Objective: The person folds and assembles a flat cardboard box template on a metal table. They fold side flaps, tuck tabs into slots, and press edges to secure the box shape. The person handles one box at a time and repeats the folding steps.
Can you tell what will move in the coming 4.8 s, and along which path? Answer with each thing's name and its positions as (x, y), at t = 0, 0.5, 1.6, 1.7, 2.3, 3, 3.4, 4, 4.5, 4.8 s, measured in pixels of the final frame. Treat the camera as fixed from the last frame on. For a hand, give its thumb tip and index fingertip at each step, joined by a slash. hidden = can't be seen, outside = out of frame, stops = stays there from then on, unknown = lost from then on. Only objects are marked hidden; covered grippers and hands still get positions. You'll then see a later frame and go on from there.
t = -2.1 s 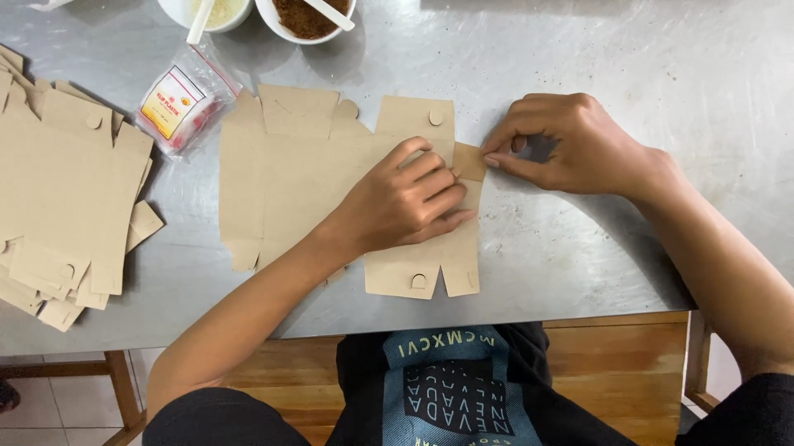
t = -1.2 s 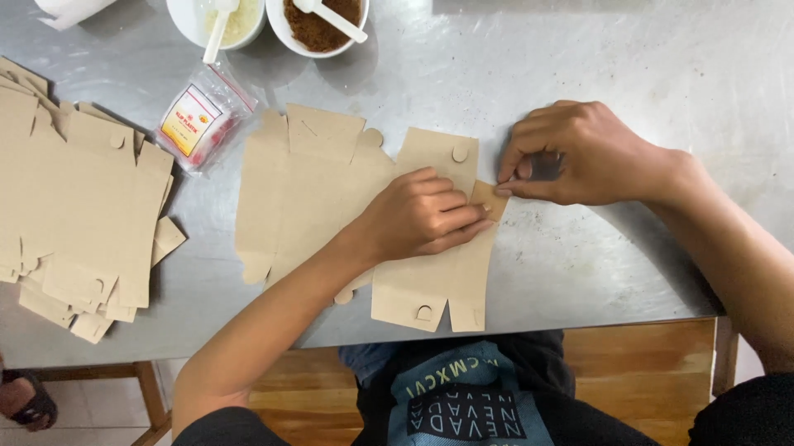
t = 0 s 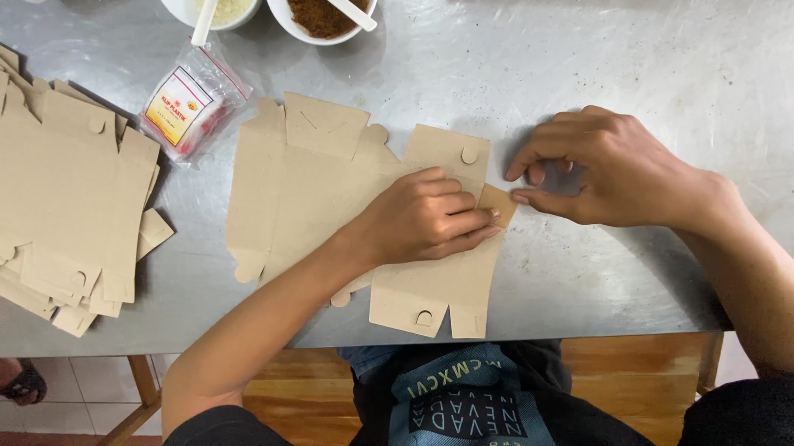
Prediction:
left hand: (493, 225)/(479, 222) (495, 227)/(479, 224) (494, 227)/(478, 221) (494, 226)/(478, 220) (494, 227)/(480, 221) (496, 227)/(477, 221) (496, 228)/(480, 220) (493, 251)/(488, 215) (456, 353)/(516, 239) (471, 348)/(503, 242)
right hand: (516, 198)/(513, 181) (516, 196)/(514, 182) (499, 197)/(515, 178) (503, 199)/(515, 181) (503, 200)/(514, 182) (484, 180)/(520, 183) (501, 198)/(513, 182) (492, 191)/(517, 181) (481, 184)/(521, 182) (486, 178)/(522, 180)

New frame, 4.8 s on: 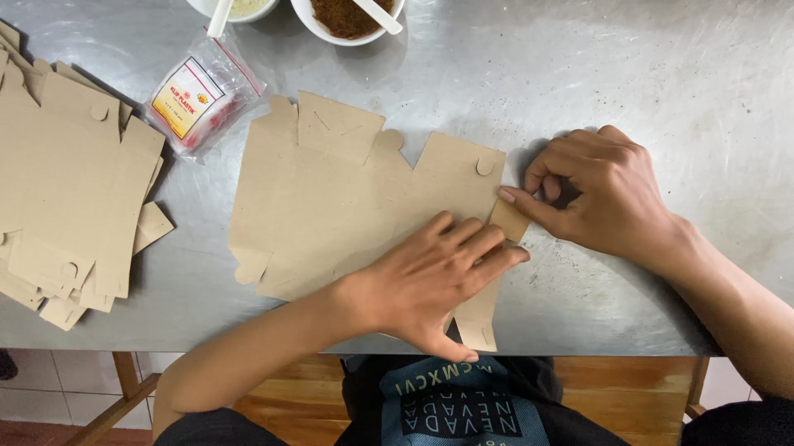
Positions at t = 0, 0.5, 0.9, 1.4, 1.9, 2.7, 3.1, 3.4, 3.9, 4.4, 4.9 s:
left hand: (476, 361)/(515, 256) (477, 306)/(480, 265) (479, 307)/(464, 262) (480, 304)/(465, 263) (478, 296)/(466, 265) (472, 289)/(462, 263) (471, 292)/(465, 265) stops
right hand: (502, 190)/(538, 194) (511, 231)/(519, 203) (468, 327)/(444, 216) (469, 320)/(443, 212) (475, 313)/(446, 210) (446, 307)/(451, 195) (465, 325)/(448, 200) (468, 328)/(447, 201) (445, 321)/(446, 196) (442, 322)/(447, 198) (466, 328)/(452, 199)

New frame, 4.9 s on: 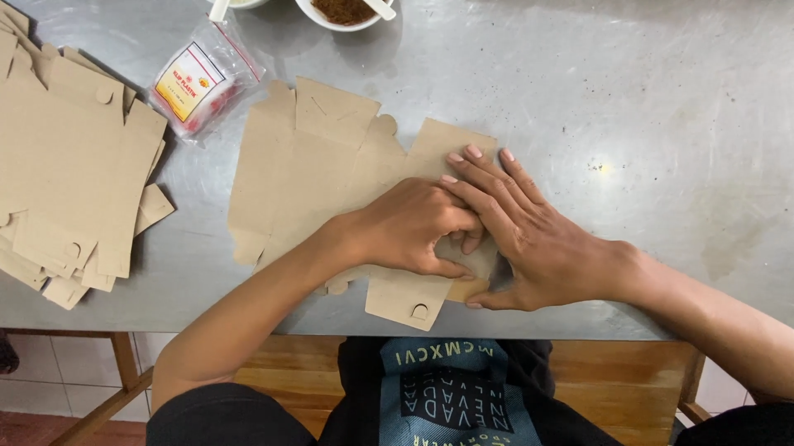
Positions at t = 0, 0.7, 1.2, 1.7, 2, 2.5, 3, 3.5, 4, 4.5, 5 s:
flat brown cardboard box template: (367, 202) (364, 204) (364, 208) (367, 211) (373, 208) (418, 180) (412, 178) (414, 180) (413, 181) (408, 178) (403, 180)
left hand: (468, 278)/(458, 252) (467, 287)/(466, 258) (465, 295)/(459, 283) (465, 309)/(477, 282) (473, 307)/(465, 298) (494, 287)/(496, 281) (490, 285)/(499, 272) (479, 277)/(511, 269) (487, 273)/(512, 278) (503, 269)/(536, 253) (513, 252)/(510, 226)
right hand: (459, 308)/(445, 179) (440, 300)/(445, 180) (470, 305)/(467, 170) (485, 289)/(469, 167) (512, 221)/(514, 190) (576, 122)/(565, 84) (568, 142)/(540, 117) (552, 154)/(541, 99) (551, 154)/(539, 100) (538, 148)/(549, 105) (518, 162)/(539, 92)

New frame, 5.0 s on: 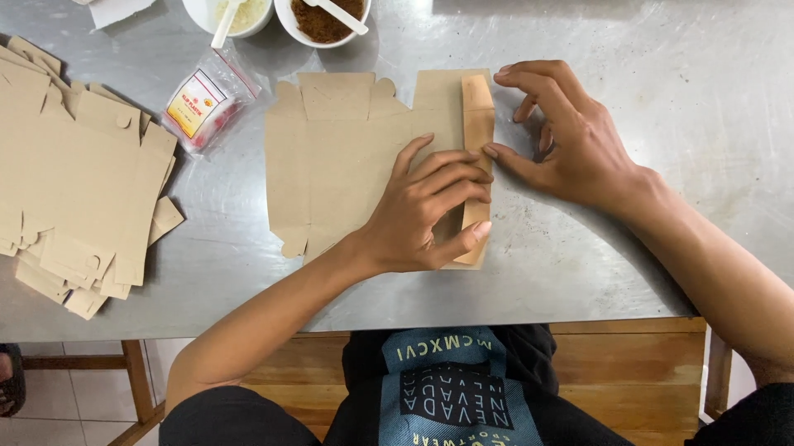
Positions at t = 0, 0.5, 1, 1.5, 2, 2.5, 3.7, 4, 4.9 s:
left hand: (486, 227)/(484, 205) (461, 203)/(475, 170) (451, 198)/(471, 172) (456, 206)/(474, 158) (463, 210)/(483, 153) (465, 206)/(480, 146) (473, 201)/(476, 125) (471, 201)/(472, 124) (478, 196)/(477, 125)
right hand: (487, 148)/(496, 81) (467, 231)/(460, 131) (444, 267)/(425, 175) (463, 212)/(451, 132) (481, 221)/(482, 185) (462, 223)/(478, 164) (460, 234)/(462, 146) (442, 230)/(466, 140) (454, 224)/(476, 139)

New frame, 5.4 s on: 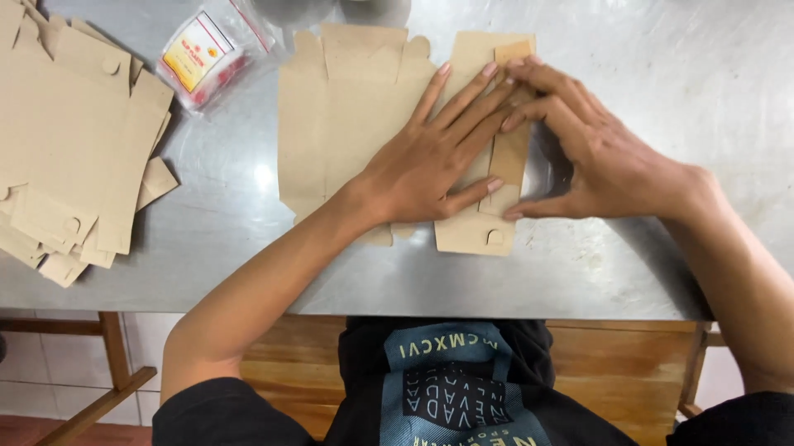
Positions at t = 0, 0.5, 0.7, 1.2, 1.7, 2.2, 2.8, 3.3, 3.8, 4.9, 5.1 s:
flat brown cardboard box template: (403, 138) (402, 140) (404, 136) (407, 139) (405, 140) (406, 142) (406, 140) (405, 139) (404, 141) (375, 158) (366, 155)
left hand: (508, 182)/(521, 96) (510, 183)/(520, 96) (508, 183)/(521, 98) (511, 184)/(521, 103) (512, 184)/(522, 98) (510, 184)/(523, 101) (511, 184)/(526, 103) (512, 183)/(524, 103) (510, 183)/(524, 102) (478, 210)/(478, 188) (472, 190)/(473, 168)
right hand: (510, 216)/(505, 116) (490, 212)/(504, 114) (475, 203)/(506, 123) (514, 217)/(508, 122) (499, 218)/(507, 125) (473, 213)/(522, 74) (512, 214)/(519, 67) (495, 211)/(512, 71) (476, 209)/(517, 69) (521, 169)/(531, 163) (491, 198)/(507, 193)

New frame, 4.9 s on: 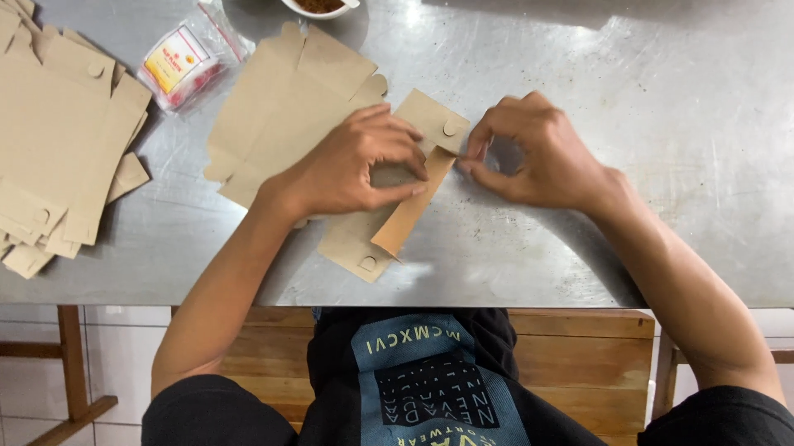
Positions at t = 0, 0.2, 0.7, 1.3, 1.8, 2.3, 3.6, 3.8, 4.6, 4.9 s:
flat brown cardboard box template: (333, 151) (324, 148) (316, 148) (316, 141) (318, 143) (312, 143) (319, 141) stops
left hand: (425, 200)/(426, 181) (419, 182)/(420, 162) (429, 174)/(422, 92) stops
right hand: (463, 165)/(470, 158) (437, 190)/(449, 184) (444, 168)/(438, 159) (449, 168)/(445, 148) (427, 160)/(442, 143) (435, 162)/(437, 143) (422, 158)/(423, 128) (437, 168)/(423, 134) (436, 169)/(422, 134) (425, 164)/(422, 130)

